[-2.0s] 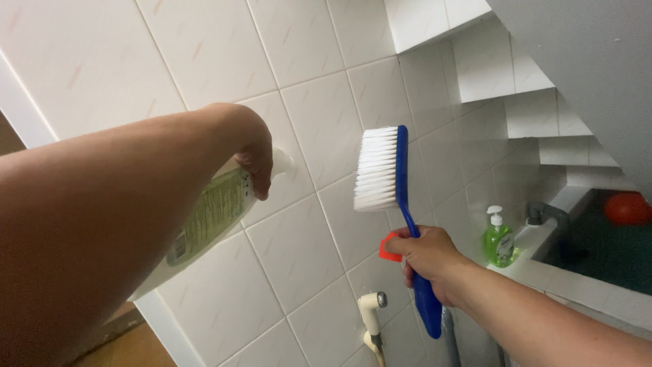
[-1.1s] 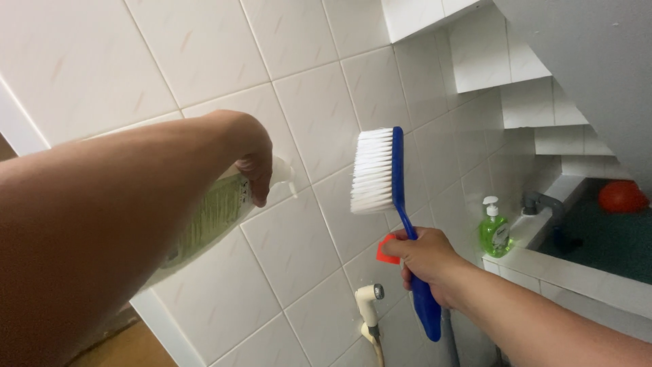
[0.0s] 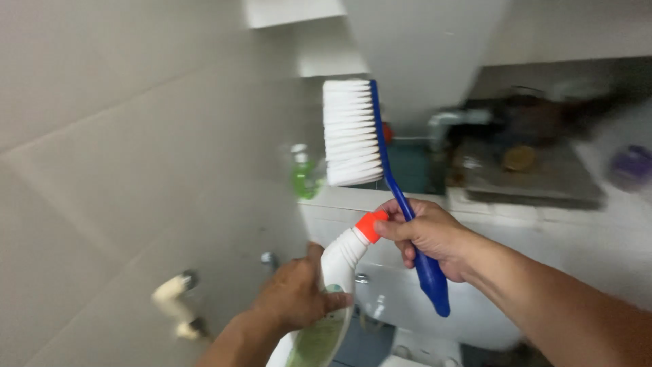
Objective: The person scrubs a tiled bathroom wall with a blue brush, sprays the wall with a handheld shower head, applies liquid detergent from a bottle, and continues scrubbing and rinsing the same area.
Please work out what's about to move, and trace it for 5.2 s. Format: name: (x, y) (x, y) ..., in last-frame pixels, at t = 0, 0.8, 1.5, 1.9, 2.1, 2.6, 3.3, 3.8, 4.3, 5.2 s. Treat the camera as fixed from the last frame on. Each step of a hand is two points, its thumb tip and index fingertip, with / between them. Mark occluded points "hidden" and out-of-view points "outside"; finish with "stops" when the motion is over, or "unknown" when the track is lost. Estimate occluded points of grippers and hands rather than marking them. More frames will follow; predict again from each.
blue scrub brush with white bristles: (390, 180) outside (637, 260) (606, 309) (544, 331) (294, 309) (128, 345) (141, 363) (111, 330) (151, 139)
white detergent bottle with green label: (324, 311) (515, 225) (505, 216) (496, 212) (496, 212) (496, 212) hidden hidden hidden hidden
red bottle cap: (371, 225) (559, 164) (522, 157) (516, 151) (516, 151) (516, 151) hidden hidden hidden hidden
left hand: (350, 303)/(319, 247) (517, 237)/(493, 196) (492, 219)/(476, 197) (451, 223)/(418, 196) (394, 248)/(377, 228) outside/(193, 361) outside outside outside (76, 337)/(86, 333)
right hand: (375, 226)/(374, 224) (625, 242)/(620, 246) (636, 293)/(630, 309) (613, 341)/(620, 366) outside (307, 326)/(301, 355) (127, 350)/outside outside (101, 349)/outside (139, 141)/(141, 167)

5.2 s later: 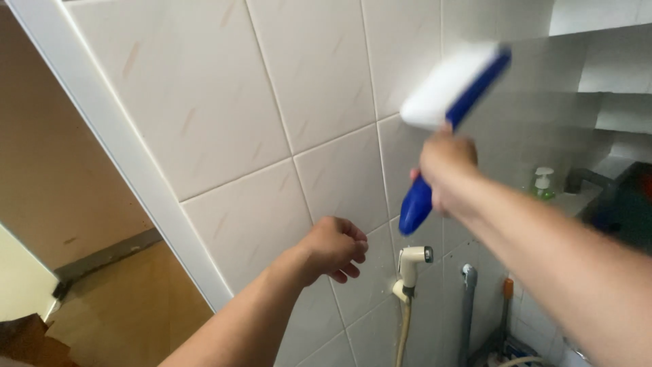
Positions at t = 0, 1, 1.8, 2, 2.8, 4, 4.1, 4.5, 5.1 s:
blue scrub brush with white bristles: (449, 124) (475, 237) (485, 275) (508, 172) (477, 191) (329, 142) (335, 187) (329, 177) (280, 252)
left hand: (363, 246)/(363, 247) (369, 274)/(368, 275) (377, 311)/(377, 313) (371, 308)/(372, 310) (380, 305)/(381, 305) (327, 155)/(308, 168) (334, 195)/(319, 205) (325, 182)/(297, 215) (272, 256)/(244, 286)
right hand: (443, 124)/(429, 145) (471, 240)/(460, 251) (476, 273)/(476, 290) (505, 177)/(496, 196) (478, 208)/(482, 228) (466, 273)/(446, 306) (485, 289)/(464, 320) (467, 314)/(463, 341) (415, 338)/(416, 355)

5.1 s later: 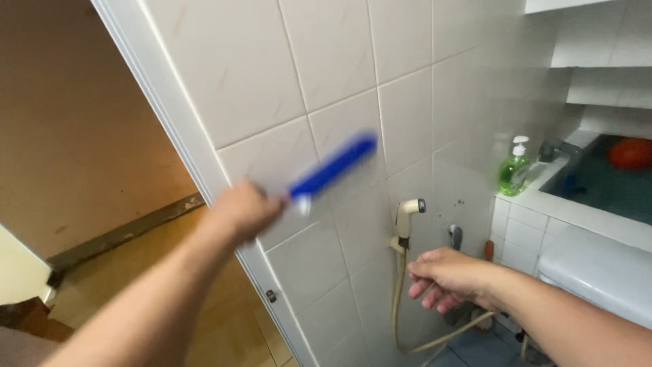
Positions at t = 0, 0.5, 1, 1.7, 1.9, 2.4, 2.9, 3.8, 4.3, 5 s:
blue scrub brush with white bristles: (295, 193) (292, 276) (272, 255) (289, 270) (274, 194) (313, 281) (317, 201) (333, 203) (375, 171) (402, 147)
left hand: (289, 195)/(266, 222) (291, 277)/(268, 291) (262, 265)/(244, 298) (287, 274)/(265, 297) (267, 203)/(248, 228) (314, 276)/(293, 291) (311, 208)/(297, 226) (325, 206)/(305, 233) (368, 162)/(348, 183) (395, 147)/(384, 160)
right hand: (410, 264)/(411, 279) (403, 282)/(405, 294) (397, 284)/(397, 295) (391, 263)/(394, 274) (397, 253)/(398, 264) (424, 263)/(425, 274) (424, 265)/(425, 275) (465, 264)/(466, 273) (468, 229)/(468, 241) (497, 202)/(493, 211)

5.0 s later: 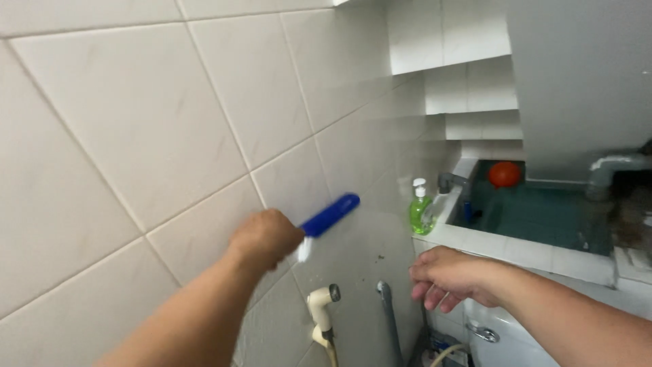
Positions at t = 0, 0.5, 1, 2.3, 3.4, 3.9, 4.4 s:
blue scrub brush with white bristles: (304, 231) (328, 210) (326, 143) (367, 218) (286, 207) (186, 168) (185, 206)
left hand: (295, 233)/(286, 250) (318, 212)/(308, 233) (330, 143)/(316, 174) (366, 200)/(354, 218) (282, 213)/(263, 248) (183, 176)/(175, 222) (174, 220)/(154, 256)
right hand: (413, 273)/(413, 280) (434, 280)/(435, 291) (456, 282)/(458, 294) (495, 306)/(493, 323) (414, 317)/(417, 325) (385, 336)/(389, 345) (371, 352)/(375, 362)

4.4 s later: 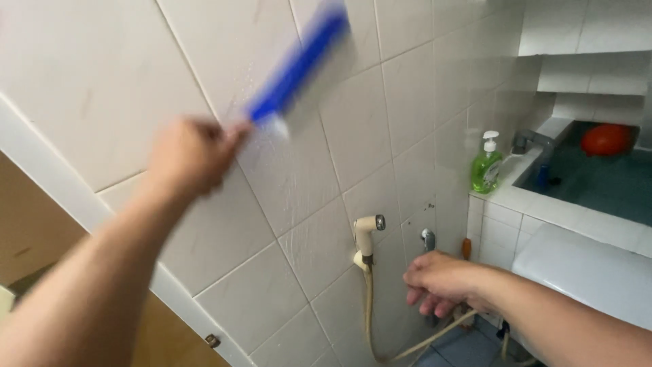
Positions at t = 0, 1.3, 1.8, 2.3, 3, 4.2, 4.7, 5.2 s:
blue scrub brush with white bristles: (256, 115) (457, 185) (471, 233) (425, 173) (390, 181) (418, 169) (415, 164) (385, 195)
cream handheld spray head with hose: (365, 232) (365, 232) (374, 228) (322, 157) (314, 237) (344, 224) (340, 227) (312, 237)
left hand: (246, 126)/(229, 157) (459, 212)/(454, 218) (371, 240)/(369, 231) (363, 153)/(360, 151) (341, 237)/(335, 243) (363, 233)/(359, 236) (357, 235)/(355, 236) (331, 243)/(328, 246)
right hand: (408, 278)/(409, 289) (444, 178)/(422, 205) (469, 238)/(469, 251) (438, 183)/(421, 210) (391, 182)/(378, 207) (416, 172)/(405, 191) (413, 173)/(402, 194) (383, 194)/(369, 212)

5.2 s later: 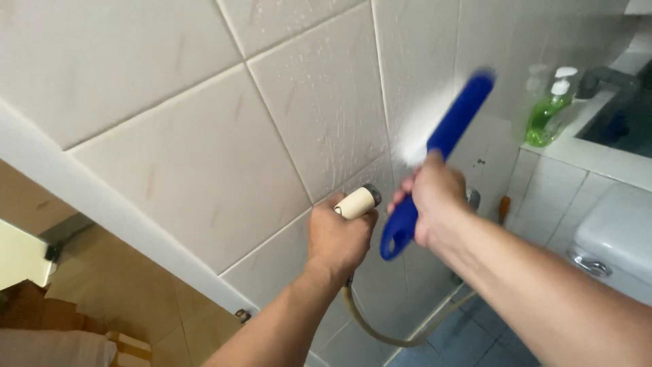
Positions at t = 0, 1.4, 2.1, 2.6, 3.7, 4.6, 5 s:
blue scrub brush with white bristles: (437, 151) (515, 151) (506, 106) (497, 114) (481, 126) (486, 150) (492, 164)
cream handheld spray head with hose: (351, 207) (353, 209) (369, 176) (378, 158) (385, 144) (391, 157) (396, 162)
left hand: (371, 211)/(365, 214) (371, 212)/(366, 219) (384, 183)/(378, 185) (394, 165)/(385, 166) (399, 152)/(392, 155) (406, 164)/(400, 170) (408, 172)/(401, 176)
right hand: (432, 150)/(416, 172) (517, 150)/(505, 177) (508, 102)/(489, 135) (496, 113)/(482, 133) (488, 127)/(468, 168) (490, 149)/(481, 182) (489, 163)/(480, 185)

